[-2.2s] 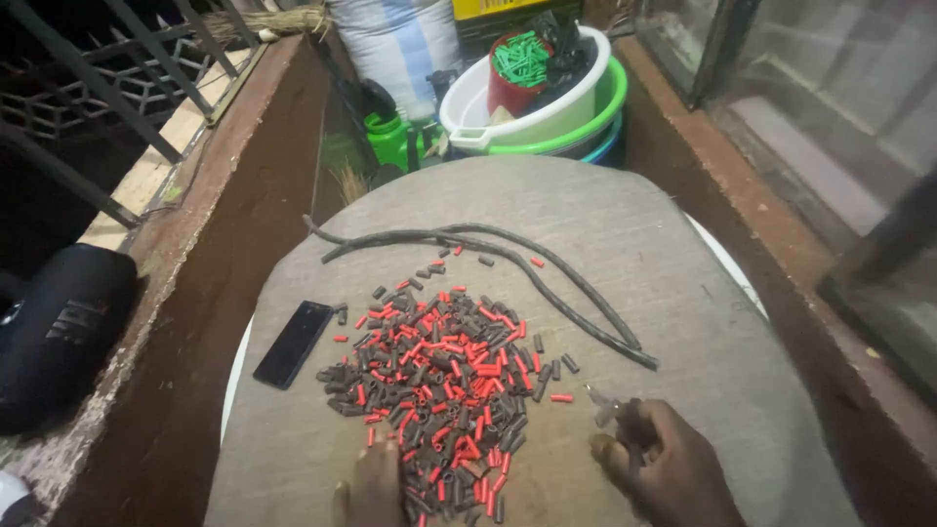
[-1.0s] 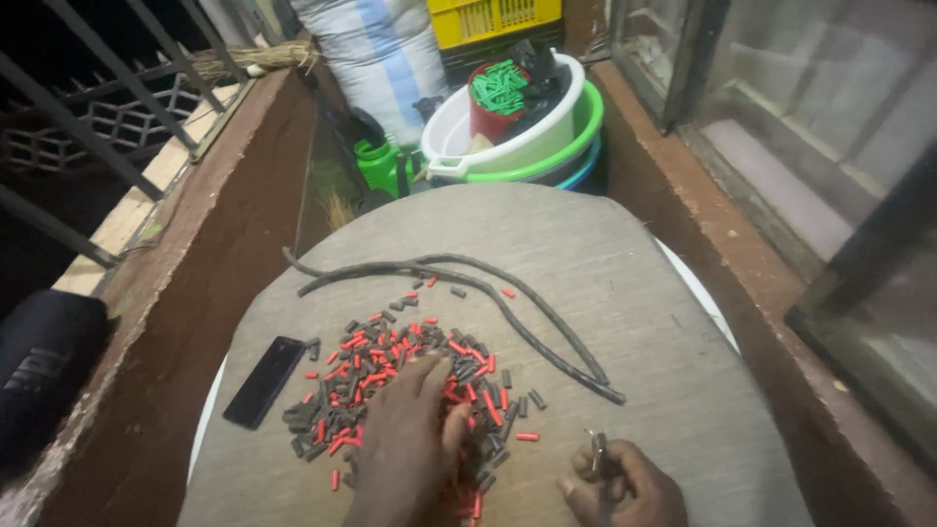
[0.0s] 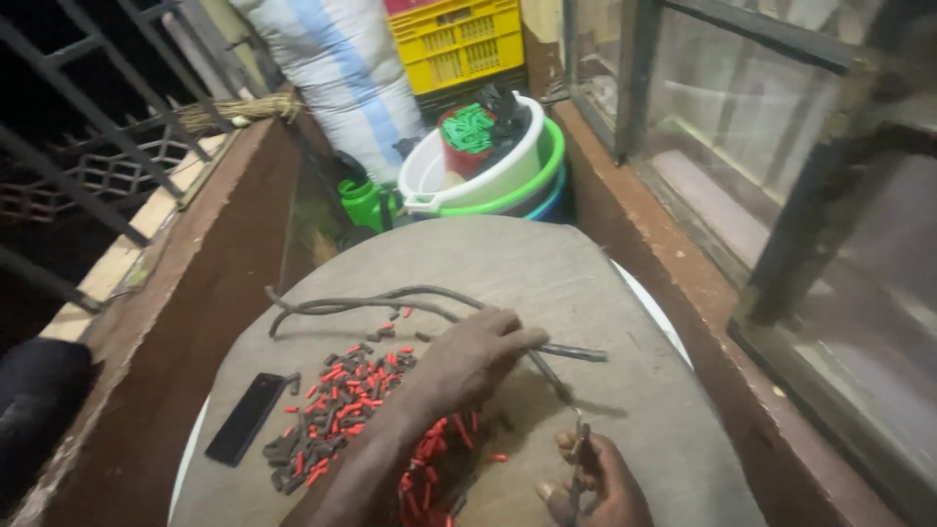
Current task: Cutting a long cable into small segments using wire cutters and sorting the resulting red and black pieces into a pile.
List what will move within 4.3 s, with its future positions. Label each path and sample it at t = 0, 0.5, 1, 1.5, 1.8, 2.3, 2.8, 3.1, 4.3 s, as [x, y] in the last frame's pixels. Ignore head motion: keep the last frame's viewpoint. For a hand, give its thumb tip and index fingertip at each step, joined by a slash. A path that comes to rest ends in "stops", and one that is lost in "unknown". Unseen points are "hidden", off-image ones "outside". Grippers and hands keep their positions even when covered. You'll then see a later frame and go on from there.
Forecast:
metal wire cutters with black handles: [581, 451] [592, 452] [547, 455] [429, 431] [490, 413] [523, 450] [488, 488] [421, 498] [418, 493]
long dark cable: [436, 310] [343, 362] outside outside outside outside outside outside outside
left hand: [525, 352]/[544, 342] [467, 439]/[503, 401] outside outside outside [408, 517]/[393, 507] [372, 506]/[377, 476] [357, 496]/[359, 514] [368, 486]/[377, 490]
right hand: [545, 489]/[563, 442] [580, 438]/[572, 440] [525, 503]/[529, 471] [405, 481]/[417, 452] [455, 472]/[461, 436] [497, 511]/[506, 462] outside/[483, 514] outside outside/[443, 515]

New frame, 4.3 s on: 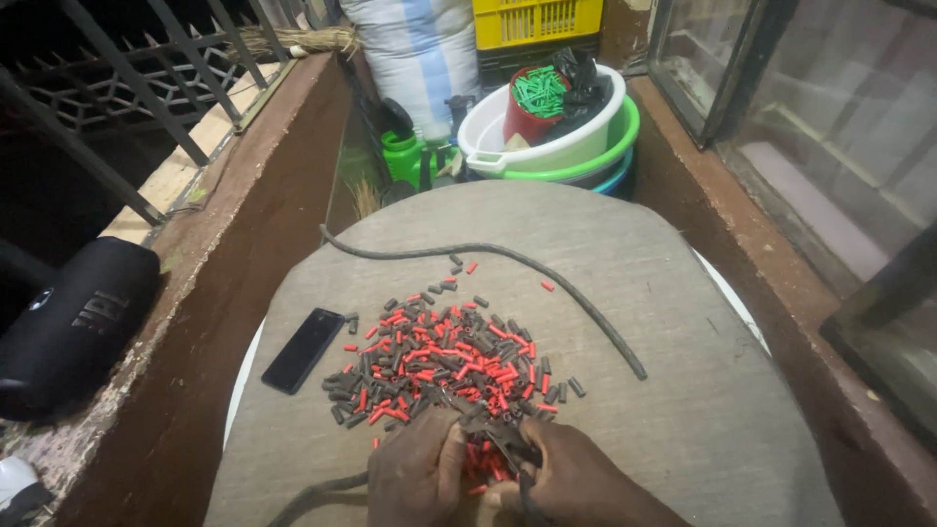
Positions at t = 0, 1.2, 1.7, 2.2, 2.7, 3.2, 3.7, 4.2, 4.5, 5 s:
metal wire cutters with black handles: [501, 442] [500, 437] [502, 438] [528, 433] [511, 446] [513, 444] [511, 440] [517, 445] [511, 444] [516, 437]
long dark cable: [340, 485] [341, 484] [345, 484] [328, 476] [352, 480] [355, 490] [354, 489] [362, 490] [357, 488] [351, 476]
left hand: [456, 428]/[459, 434] [466, 437]/[450, 461] [463, 432]/[472, 430] [444, 429]/[453, 391] [469, 434]/[471, 427] [474, 435]/[471, 449] [475, 430]/[466, 447] [482, 435]/[468, 458] [477, 437]/[462, 452] [465, 437]/[486, 423]
right hand: [495, 494]/[523, 466] [488, 502]/[475, 472] [511, 478]/[510, 473] [514, 492]/[548, 467] [509, 503]/[485, 468] [490, 489]/[509, 463] [488, 498]/[502, 455] [504, 493]/[524, 475] [489, 502]/[506, 457] [514, 478]/[534, 456]

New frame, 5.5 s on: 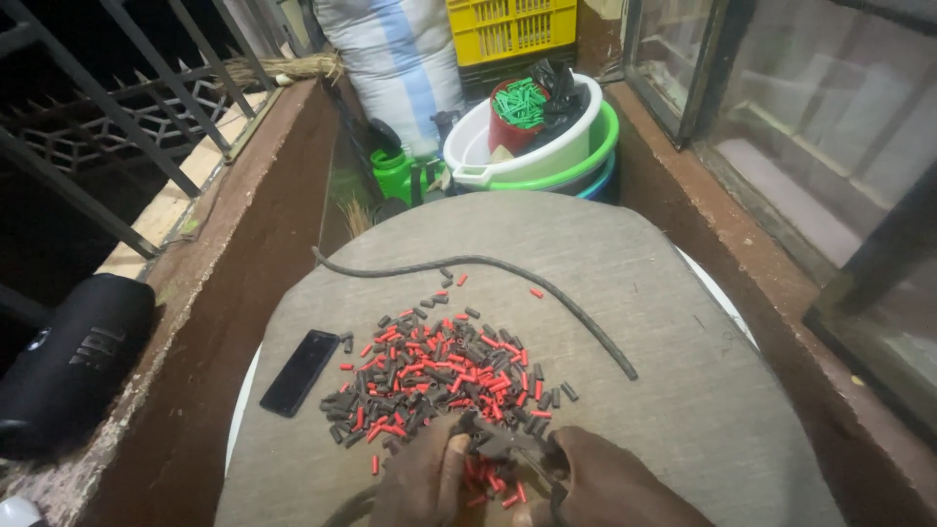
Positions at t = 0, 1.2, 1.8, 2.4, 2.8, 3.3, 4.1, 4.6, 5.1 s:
metal wire cutters with black handles: [527, 451] [518, 454] [499, 446] [529, 446] [517, 454] [506, 447] [510, 455] [513, 455] [504, 446]
long dark cable: [357, 504] [372, 520] [359, 519] [356, 505] [377, 514] [372, 517] stops
left hand: [459, 440]/[467, 413] [477, 449]/[487, 440] [459, 444]/[473, 443] [451, 441]/[455, 406] [480, 450]/[479, 458] [476, 442]/[488, 439] [477, 446]/[487, 447] [473, 443]/[481, 445] [465, 444]/[475, 428]
right hand: [518, 505]/[544, 471] [511, 500]/[539, 477] [506, 489]/[517, 480] [520, 506]/[548, 469] [530, 511]/[528, 479] [485, 517]/[486, 443] [508, 515]/[517, 472] [494, 504]/[525, 475] [509, 481]/[524, 469]

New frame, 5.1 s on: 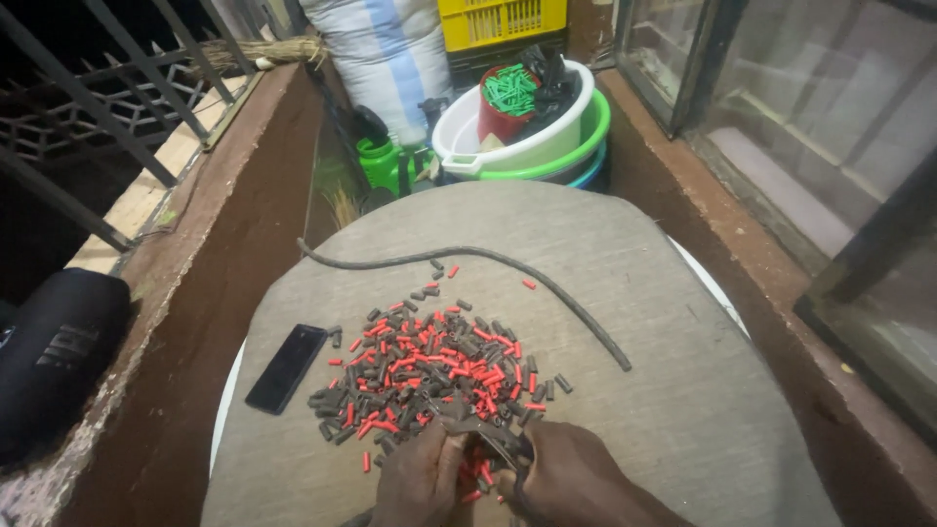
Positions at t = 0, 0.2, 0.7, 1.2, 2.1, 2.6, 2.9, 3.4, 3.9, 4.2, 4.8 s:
metal wire cutters with black handles: [498, 439] [504, 438] [530, 446] [508, 449] [514, 450] [500, 444] [510, 453] [504, 448] [511, 451] [643, 415] [617, 430]
long dark cable: [360, 520] [352, 515] [357, 513] [369, 519] [363, 517] [348, 517] [356, 518] [348, 517] [350, 520] outside outside
left hand: [458, 438]/[468, 421] [458, 437]/[474, 427] [450, 430]/[475, 417] [470, 441]/[482, 440] [465, 444]/[469, 462] [463, 442]/[467, 439] [467, 441]/[479, 448] [464, 449]/[465, 450] [467, 453]/[483, 445] [495, 492]/[505, 499] [505, 494]/[493, 499]
right hand: [503, 474]/[518, 462] [507, 472]/[525, 460] [521, 508]/[560, 474] [522, 513]/[515, 462] [506, 490]/[531, 475] [488, 506]/[506, 461] [508, 486]/[533, 474] [493, 491]/[513, 451] [514, 482]/[543, 476] [603, 434]/[613, 433] [580, 468]/[604, 399]

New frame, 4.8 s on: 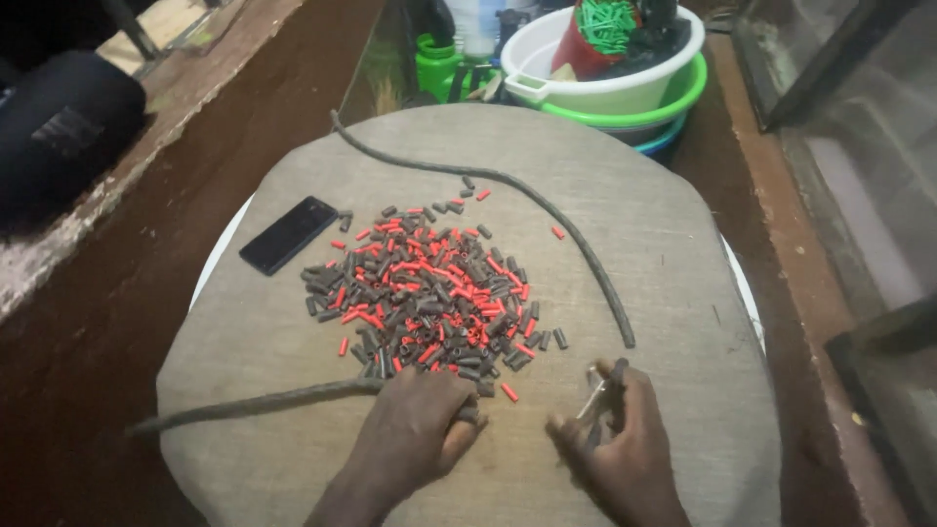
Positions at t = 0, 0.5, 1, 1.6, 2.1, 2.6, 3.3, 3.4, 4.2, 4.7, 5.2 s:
metal wire cutters with black handles: [602, 398] [596, 392] [577, 388] [543, 404] [600, 368] [588, 400] [586, 368] [581, 363] [501, 320] [557, 267] [534, 294]
long dark cable: [300, 397] [298, 399] [300, 399] [306, 403] [304, 404] [301, 405] [294, 405] [297, 406] [234, 438] [253, 392] [253, 356]
right hand: [553, 420]/[598, 366] [565, 418]/[588, 362] [560, 430]/[550, 388] [553, 411]/[551, 378] [594, 381]/[604, 357] [591, 392]/[581, 389] [578, 410]/[576, 367] [578, 405]/[575, 376] [489, 379]/[496, 371] [529, 348]/[531, 314] [518, 342]/[526, 317]

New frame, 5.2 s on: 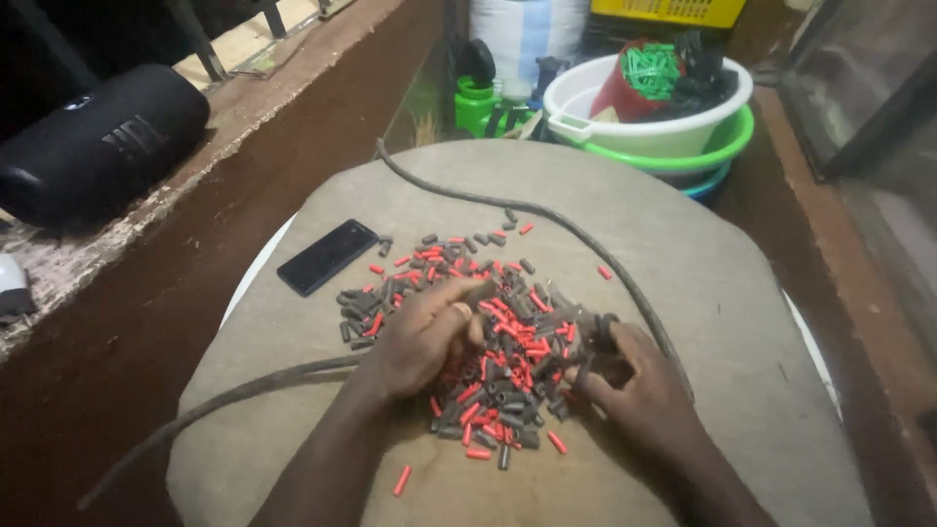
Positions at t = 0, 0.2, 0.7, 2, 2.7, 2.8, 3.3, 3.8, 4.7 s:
metal wire cutters with black handles: [583, 331] [578, 329] [571, 347] [549, 333] [555, 384] stops
long dark cable: [286, 375] [282, 368] [289, 368] [286, 370] [321, 355] [323, 349] [324, 345] [327, 338] [328, 336]
left hand: [465, 304]/[496, 289] [467, 307]/[495, 281] [476, 307]/[494, 283] [480, 305]/[489, 323] [517, 354]/[509, 375] [517, 358]/[507, 379] [515, 352]/[486, 377] [518, 362]/[488, 388] [520, 361]/[502, 394]
right hand: [564, 382]/[573, 355] [561, 376]/[559, 359] [549, 386]/[551, 376] [542, 390]/[560, 387] [529, 449]/[548, 372] [527, 454]/[550, 372] [526, 419]/[541, 403] [530, 441]/[537, 381] [545, 413]/[561, 413]

